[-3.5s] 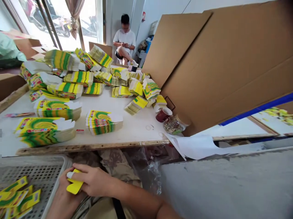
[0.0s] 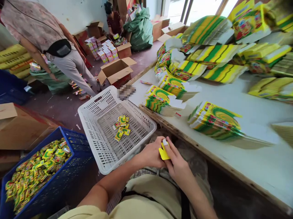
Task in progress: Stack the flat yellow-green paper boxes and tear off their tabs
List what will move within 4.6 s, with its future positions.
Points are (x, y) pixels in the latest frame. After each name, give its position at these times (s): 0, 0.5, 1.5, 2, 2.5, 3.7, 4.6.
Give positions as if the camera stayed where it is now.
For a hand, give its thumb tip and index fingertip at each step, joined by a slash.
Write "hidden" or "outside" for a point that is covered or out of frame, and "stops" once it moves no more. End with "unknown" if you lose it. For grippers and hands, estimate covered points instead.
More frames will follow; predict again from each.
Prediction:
yellow-green paper box: (164, 151) (164, 147) (129, 140) stops
yellow-green paper box: hidden hidden (225, 109) (158, 131) (164, 136) (166, 146) (134, 127)
left hand: (169, 165)/(168, 142) (162, 155)/(164, 141) (153, 146)/(152, 136) (153, 122)/(161, 125) (162, 134)/(161, 133) (164, 153)/(167, 137) (138, 135)/(132, 122)
right hand: (166, 155)/(163, 141) (172, 154)/(166, 146) (234, 124)/(245, 116) (162, 148)/(166, 139) (174, 142)/(170, 141) (170, 149)/(166, 136) (215, 127)/(223, 118)

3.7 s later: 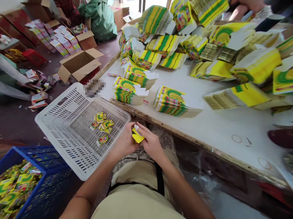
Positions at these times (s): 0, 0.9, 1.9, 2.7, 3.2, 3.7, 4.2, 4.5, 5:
yellow-green paper box: (137, 134) (108, 125) hidden hidden hidden hidden hidden hidden hidden
yellow-green paper box: hidden (172, 96) (132, 123) (141, 133) (141, 133) (135, 134) (136, 131) (105, 126) hidden
yellow-green paper box: hidden hidden hidden hidden hidden hidden hidden (171, 95) (156, 108)
left hand: (138, 141)/(137, 126) (113, 131)/(104, 120) unknown
right hand: (141, 136)/(135, 125) (169, 107)/(173, 99) (136, 134)/(136, 127) (144, 131)/(145, 119) (141, 135)/(136, 123) (140, 138)/(135, 129) (139, 136)/(136, 129) (168, 111)/(171, 102) (159, 118)/(167, 108)

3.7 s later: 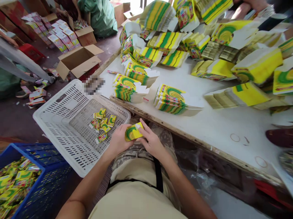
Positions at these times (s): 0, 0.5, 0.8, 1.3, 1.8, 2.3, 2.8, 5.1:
yellow-green paper box: (134, 132) (136, 129) (105, 124) hidden hidden hidden hidden hidden
yellow-green paper box: hidden hidden (172, 94) (156, 106) (132, 123) (139, 131) (141, 138) hidden
left hand: (134, 138)/(133, 127) (134, 136)/(134, 125) (110, 131)/(102, 119) (143, 141)/(140, 122) unknown
right hand: (139, 136)/(135, 127) (138, 134)/(136, 127) (168, 109)/(172, 100) (159, 116)/(167, 106) (137, 134)/(137, 126) (145, 135)/(139, 134) (141, 132)/(139, 127) unknown

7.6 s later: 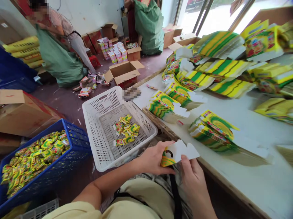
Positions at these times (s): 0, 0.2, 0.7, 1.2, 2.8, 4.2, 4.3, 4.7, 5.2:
yellow-green paper box: (173, 155) (173, 162) (169, 152) (167, 150) hidden hidden hidden hidden hidden
yellow-green paper box: hidden hidden hidden hidden (166, 142) (168, 151) (165, 149) (166, 152) (135, 140)
left hand: (176, 177)/(174, 145) (172, 175)/(173, 154) (163, 161)/(165, 145) (164, 156)/(167, 145) (161, 141)/(166, 142) (164, 158)/(164, 143) (163, 158)/(163, 144) (166, 160)/(166, 146) (138, 136)/(134, 124)
right hand: (178, 155)/(176, 143) (173, 154)/(170, 144) (174, 157)/(171, 143) (169, 158)/(167, 152) (171, 152)/(170, 146) (174, 156)/(171, 142) (168, 156)/(167, 143) (168, 159)/(167, 154) (226, 136)/(233, 131)

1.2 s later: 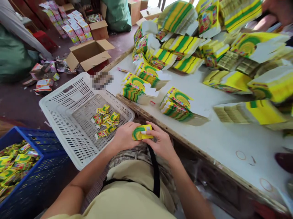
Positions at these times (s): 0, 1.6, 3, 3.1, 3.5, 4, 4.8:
yellow-green paper box: hidden (140, 125) (143, 133) (141, 132) (142, 134) (111, 132) (111, 132)
left hand: (140, 139)/(141, 128) (134, 127)/(140, 126) (141, 140)/(140, 127) (140, 140)/(138, 128) (142, 142)/(141, 129) (115, 126)/(109, 116) (140, 145)/(140, 135)
right hand: (144, 139)/(142, 134) (145, 134)/(144, 128) (148, 136)/(144, 125) (144, 138)/(141, 126) (144, 141)/(143, 136) (185, 109)/(188, 103) (184, 111)/(189, 105)

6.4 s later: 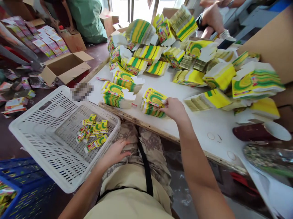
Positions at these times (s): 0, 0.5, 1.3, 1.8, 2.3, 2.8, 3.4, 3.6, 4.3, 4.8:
yellow-green paper box: (156, 98) (153, 106) (149, 115) (149, 119) (134, 123) (121, 125) (133, 129) (132, 136) (130, 139) (129, 137)
left hand: (130, 153)/(131, 144) (140, 150)/(141, 140) (142, 119)/(134, 111) (141, 114)/(140, 118) (129, 132)/(135, 114) (113, 118)/(123, 121) (113, 128)/(120, 114) (136, 155)/(134, 127) (135, 150)/(136, 135) (131, 145)/(128, 132)
right hand: (160, 110)/(164, 105) (161, 113)/(163, 111) (158, 117)/(158, 112) (152, 125)/(157, 118) (140, 131)/(142, 126) (127, 141)/(129, 131) (147, 132)/(143, 133) (142, 140)/(135, 141) (130, 145)/(128, 130) (135, 142)/(130, 137)

